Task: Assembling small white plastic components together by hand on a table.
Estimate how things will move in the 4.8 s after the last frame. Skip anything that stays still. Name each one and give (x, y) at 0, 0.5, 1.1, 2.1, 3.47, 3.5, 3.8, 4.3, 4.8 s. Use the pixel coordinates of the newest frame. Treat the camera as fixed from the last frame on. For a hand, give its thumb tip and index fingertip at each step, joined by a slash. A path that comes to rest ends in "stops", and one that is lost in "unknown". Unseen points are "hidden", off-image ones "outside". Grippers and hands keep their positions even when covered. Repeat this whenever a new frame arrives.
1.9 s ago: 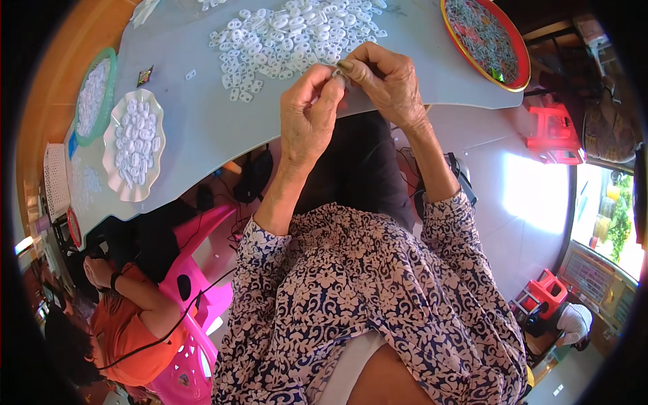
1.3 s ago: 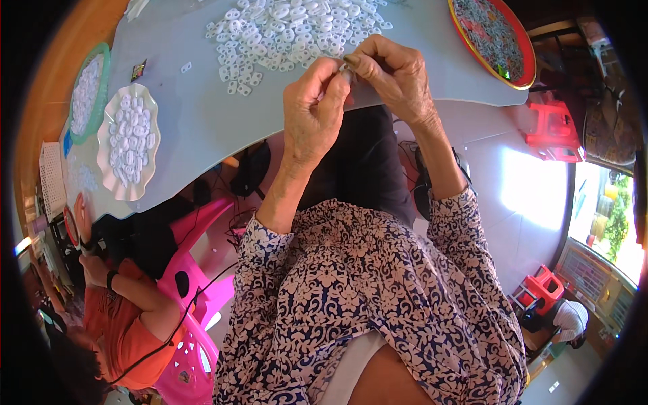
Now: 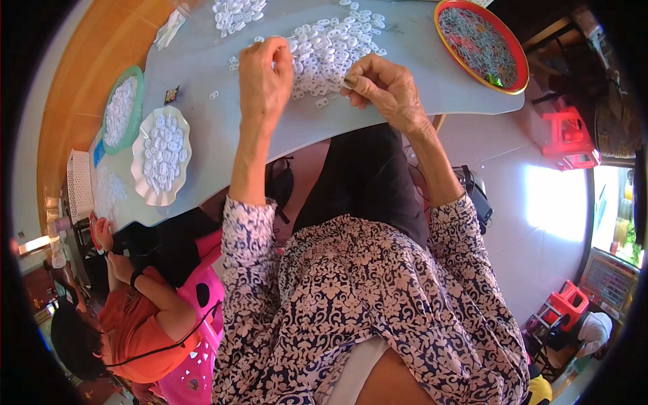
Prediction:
white oval plastic cap: hidden hidden hidden (333, 67) (337, 74) (336, 74) (338, 73) (339, 78) (338, 87)
left hand: (285, 49)/(285, 50) (289, 56)/(291, 54) (335, 81)/(334, 66) (325, 66)/(332, 78) (333, 71)/(330, 87) (332, 71)/(330, 89) (335, 67)/(331, 83) (333, 70)/(329, 85) (332, 79)/(324, 94)
right hand: (349, 79)/(349, 82) (347, 84)/(345, 83) (354, 69)/(348, 72) (348, 78)/(346, 64) (351, 83)/(346, 64) (351, 82)/(346, 63) (348, 83)/(342, 67) (338, 91)/(337, 70) (334, 101)/(339, 80)

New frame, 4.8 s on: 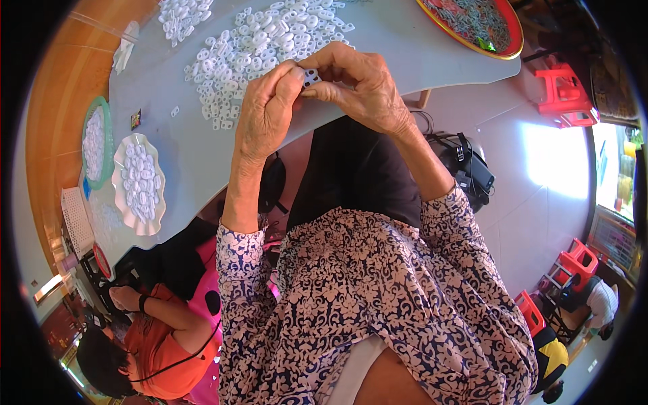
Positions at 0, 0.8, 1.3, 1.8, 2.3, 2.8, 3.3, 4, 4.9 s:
white plastic base piece with holes: hidden hidden hidden hidden hidden hidden (253, 59) (275, 80) (277, 81)
left hand: (299, 69)/(293, 87) (298, 72)/(303, 91) (304, 80)/(302, 90) (268, 87)/(289, 103) (259, 94)/(288, 109) (272, 95)/(296, 113) (261, 73)/(274, 74) (278, 88)/(286, 97) (278, 86)/(287, 94)
right hand: (305, 94)/(307, 69) (314, 80)/(309, 70) (314, 76)/(308, 73) outside outside (256, 21)/(250, 20) (263, 56)/(259, 48) (280, 75)/(281, 78) (286, 77)/(285, 77)

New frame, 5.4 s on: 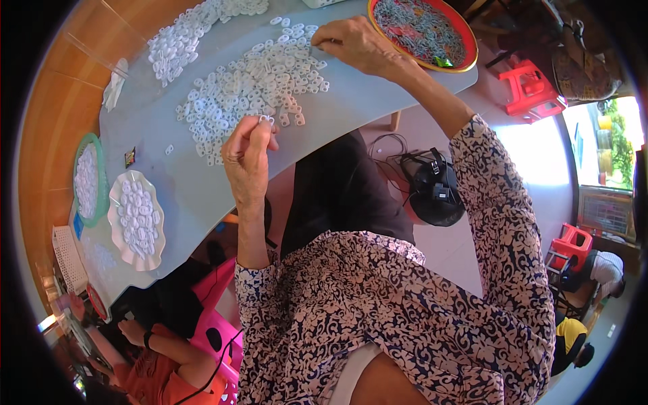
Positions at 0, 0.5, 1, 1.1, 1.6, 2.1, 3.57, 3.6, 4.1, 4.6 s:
white plastic base piece with holes: (266, 120) (271, 121) (272, 119) (271, 117) (273, 114) (274, 112) (277, 112) (277, 111) (275, 102) (275, 104)
left hand: (265, 121)/(272, 129) (268, 123)/(276, 131) (270, 122)/(275, 127) (270, 120)/(275, 125) (270, 116)/(272, 126) (271, 116)/(272, 129) (275, 113)/(279, 125) (275, 113)/(279, 125) (269, 109)/(271, 112) (240, 88)/(238, 79)
right hand: (321, 43)/(318, 40) (312, 46)/(316, 46) (323, 62)/(320, 59) (319, 61)/(315, 60) (281, 100)/(273, 95) (280, 101)/(274, 91) (284, 96)/(282, 104) (283, 97)/(282, 104) (281, 99)/(281, 101) (278, 105)/(280, 105)

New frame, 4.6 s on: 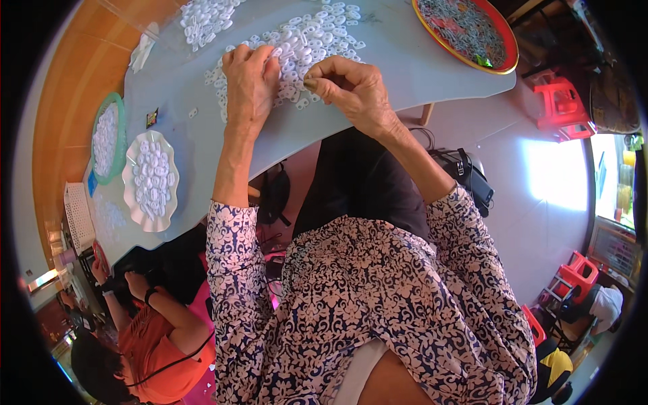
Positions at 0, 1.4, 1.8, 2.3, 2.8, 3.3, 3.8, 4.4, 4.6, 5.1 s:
white plastic base piece with holes: (307, 82) (304, 77) (308, 69) (311, 65) (312, 67) (309, 70) (309, 79) (313, 80) (311, 77) (308, 70)
white oval plastic cap: hidden (295, 63) (298, 60) (302, 59) (308, 62) (305, 70) (307, 77) (311, 78) (309, 76) (306, 69)
left hand: (273, 60)/(272, 50) (288, 63)/(293, 55) (292, 60)/(296, 57) (289, 58)/(295, 55) (301, 61)/(305, 60) (301, 67)/(302, 84) (298, 74)/(300, 89) (299, 74)/(303, 89) (297, 74)/(303, 90) (305, 77)/(301, 91)
right hand: (310, 84)/(312, 83) (313, 79)/(312, 72) (316, 76)/(314, 65) (319, 73)/(316, 62) (322, 73)/(318, 62) (318, 75)/(314, 65) (307, 92)/(308, 69) (311, 86)/(315, 75) (312, 79)/(311, 74) (315, 70)/(309, 69)

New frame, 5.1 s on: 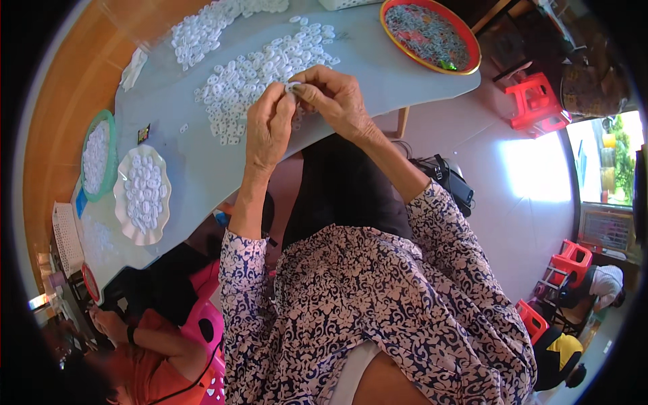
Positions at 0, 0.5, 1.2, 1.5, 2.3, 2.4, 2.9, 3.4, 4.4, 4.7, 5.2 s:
white plastic base piece with holes: hidden hidden hidden hidden hidden hidden (303, 106) (299, 96) (295, 119) (301, 127) (288, 116)
left hand: (290, 93)/(286, 107) (313, 110)/(315, 123) (301, 107)/(303, 116) (276, 99)/(280, 102) (309, 117)/(307, 110) (309, 116)/(310, 106) (298, 108)/(298, 109) (292, 102)/(297, 104) (288, 118)/(291, 117) (297, 125)/(297, 124) (282, 117)/(275, 108)
right hand: (299, 86)/(293, 86) outside (361, 32)/(364, 34) (352, 50)/(356, 46) (359, 56)/(357, 54) (358, 54)/(356, 51) (346, 65)/(343, 59) (311, 89)/(303, 86) (321, 84)/(322, 80) (320, 12)/(320, 7) (282, 101)/(281, 100)

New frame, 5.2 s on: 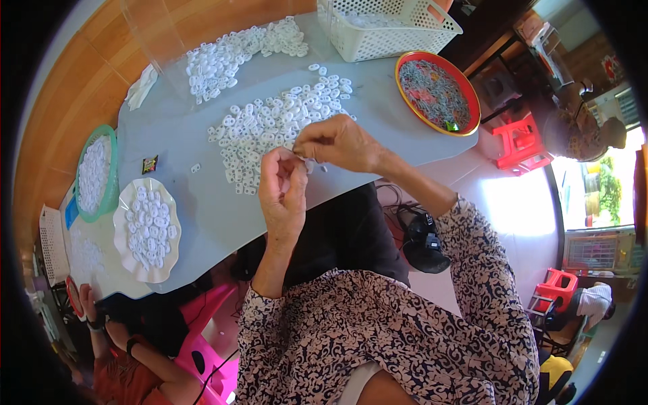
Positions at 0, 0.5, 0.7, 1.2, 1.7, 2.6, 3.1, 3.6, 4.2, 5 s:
white plastic base piece with holes: (307, 164) (305, 163) (301, 164) (303, 168) (303, 166) (306, 168) (313, 164) (318, 157) (318, 163) (318, 164)
left hand: (302, 165)/(295, 155) (301, 169)/(298, 166) (306, 168)/(306, 171) (300, 171)/(304, 170) (297, 167)/(302, 172) (299, 170)/(302, 177) (306, 163)/(307, 171) (314, 163)/(316, 160) (316, 164)/(315, 168) (317, 164)/(315, 168)
right hand: (301, 149)/(299, 147) (313, 160)/(307, 155) (311, 161)/(305, 155) (356, 123)/(352, 120) (342, 151)/(344, 149) (345, 146)/(349, 146) (336, 147)/(333, 144) (325, 156)/(317, 145) (326, 159)/(319, 144) (321, 153)/(315, 147)

